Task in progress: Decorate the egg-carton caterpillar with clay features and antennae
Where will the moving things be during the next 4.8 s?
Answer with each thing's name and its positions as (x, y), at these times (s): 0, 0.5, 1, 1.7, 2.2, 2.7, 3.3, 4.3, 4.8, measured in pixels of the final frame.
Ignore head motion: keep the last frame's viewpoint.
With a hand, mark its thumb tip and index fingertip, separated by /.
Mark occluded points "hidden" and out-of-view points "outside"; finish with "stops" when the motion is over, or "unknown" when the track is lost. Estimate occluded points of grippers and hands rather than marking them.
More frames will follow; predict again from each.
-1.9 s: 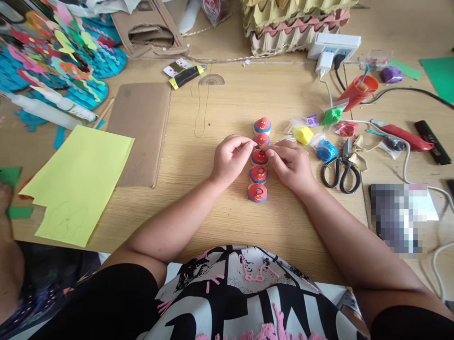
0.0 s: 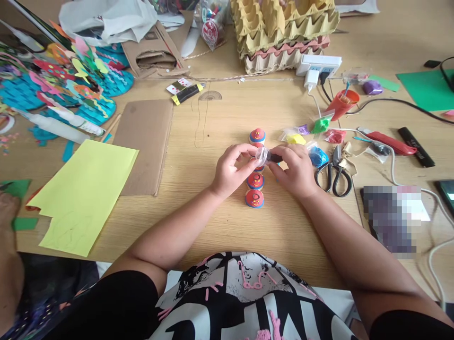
small clear bag of black clay: (270, 156) (267, 160) (268, 158) (265, 163) (268, 159) (266, 161) (268, 161) (284, 158) (280, 155)
small piece of black clay: hidden hidden hidden hidden hidden hidden hidden (251, 147) (260, 153)
left hand: (258, 160)/(256, 153) (256, 157)/(254, 161) (263, 164)/(263, 153) (261, 162)/(260, 162) (262, 162)/(263, 154) (263, 163)/(263, 160) (263, 167)/(258, 167) (245, 146)/(252, 148) (236, 146)/(262, 153)
right hand: (268, 161)/(266, 155) (263, 164)/(268, 160) (264, 164)/(268, 160) (260, 169)/(265, 166) (266, 167)/(272, 155) (265, 167)/(273, 160) (263, 165)/(273, 156) (285, 151)/(287, 154) (264, 161)/(264, 145)

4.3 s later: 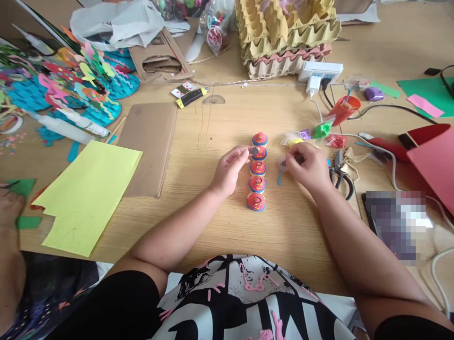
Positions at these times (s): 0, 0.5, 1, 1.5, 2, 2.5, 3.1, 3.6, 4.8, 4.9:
small piece of black clay: (254, 151) (263, 157) (271, 160) (266, 162) stops
left hand: (248, 150)/(255, 152) (239, 150)/(265, 157) (242, 157)/(270, 165) (262, 165)/(264, 157) (264, 166)/(267, 163) (266, 170)/(269, 163) (269, 172)/(268, 163) (268, 171)/(267, 163) (255, 157)/(257, 155) (255, 158)/(257, 155)
right hand: (287, 156)/(289, 158) (266, 165)/(267, 149) (268, 164)/(264, 160) (267, 164)/(265, 163) (260, 172)/(262, 172) (267, 166)/(265, 171) (267, 169)/(268, 168) (274, 154)/(275, 174) (267, 160)/(268, 165) (268, 159)/(268, 167)

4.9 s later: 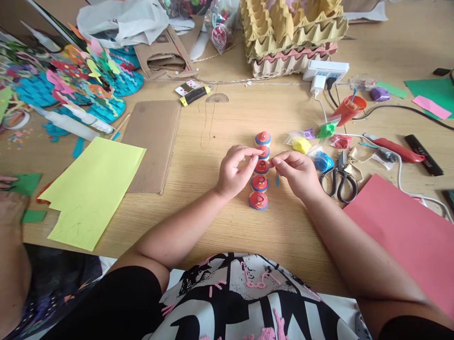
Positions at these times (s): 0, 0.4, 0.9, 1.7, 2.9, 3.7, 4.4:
left hand: (259, 156)/(261, 154) (271, 171)/(272, 160) (265, 160)/(264, 162) (271, 170)/(273, 166) (269, 166)/(269, 165) (270, 167)/(265, 176) (270, 166)/(269, 164)
right hand: (272, 158)/(271, 166) (276, 157)/(273, 179) (265, 170)/(266, 157) (273, 162)/(277, 177) (284, 154)/(272, 173) (263, 175)/(262, 171) (280, 161)/(277, 173)

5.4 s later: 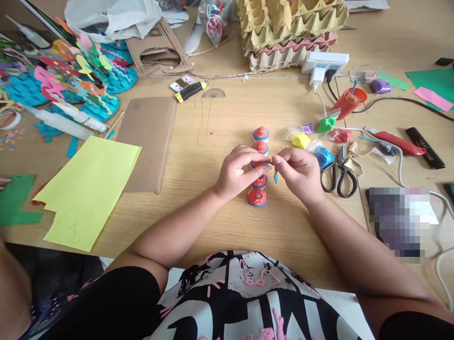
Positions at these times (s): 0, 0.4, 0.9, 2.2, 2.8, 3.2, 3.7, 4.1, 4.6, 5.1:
left hand: (271, 167)/(269, 162) (271, 165)/(267, 165) (269, 163)/(267, 162) (268, 162)/(262, 157) (266, 160)/(263, 159) (266, 161)/(268, 158) (265, 160)/(263, 162) (268, 165)/(269, 155) (268, 164)/(268, 158) (266, 160)/(265, 159)
right hand: (270, 158)/(278, 170) (267, 165)/(274, 176) (273, 158)/(272, 172) (272, 155)/(270, 169) (266, 163)/(268, 161) (267, 160)/(271, 167) (270, 156)/(268, 168) (269, 158)/(270, 169) stops

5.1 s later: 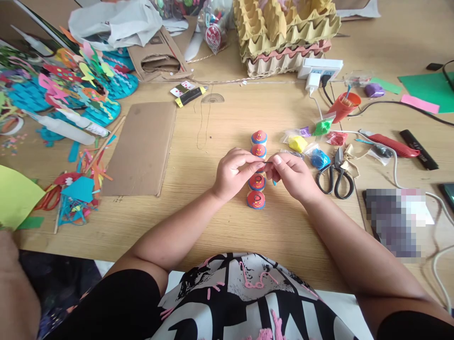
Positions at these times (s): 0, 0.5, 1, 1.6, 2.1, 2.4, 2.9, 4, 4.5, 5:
left hand: (264, 163)/(263, 162) (268, 169)/(268, 163) (262, 164)/(264, 166) (265, 167)/(269, 161) (263, 163)/(263, 162) (264, 164)/(265, 157) (264, 163)/(265, 160) (261, 166)/(261, 167) (257, 163)/(256, 169) (257, 160)/(254, 173)
right hand: (271, 156)/(269, 175) (266, 161)/(268, 179) (269, 155)/(271, 172) (264, 164)/(268, 168) (271, 156)/(271, 171) (268, 157)/(267, 171) (266, 161)/(269, 172) stops

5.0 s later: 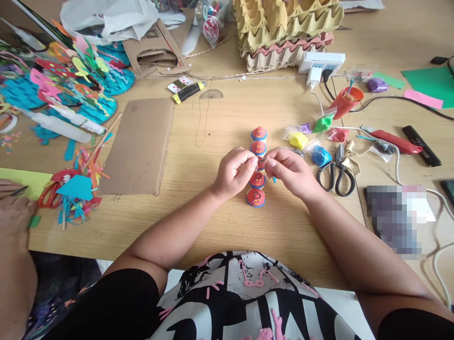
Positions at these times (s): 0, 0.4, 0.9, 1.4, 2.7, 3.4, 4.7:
left hand: (257, 157)/(253, 170) (258, 159)/(256, 171) (259, 158)/(259, 168) (264, 162)/(260, 166) (250, 147)/(254, 153) (268, 164)/(267, 156) (264, 158)/(258, 166)
right hand: (266, 160)/(266, 168) (275, 152)/(270, 166) (270, 154)/(268, 170) (271, 153)/(273, 172) (275, 149)/(277, 167) (272, 152)/(276, 170) (267, 155)/(270, 168)

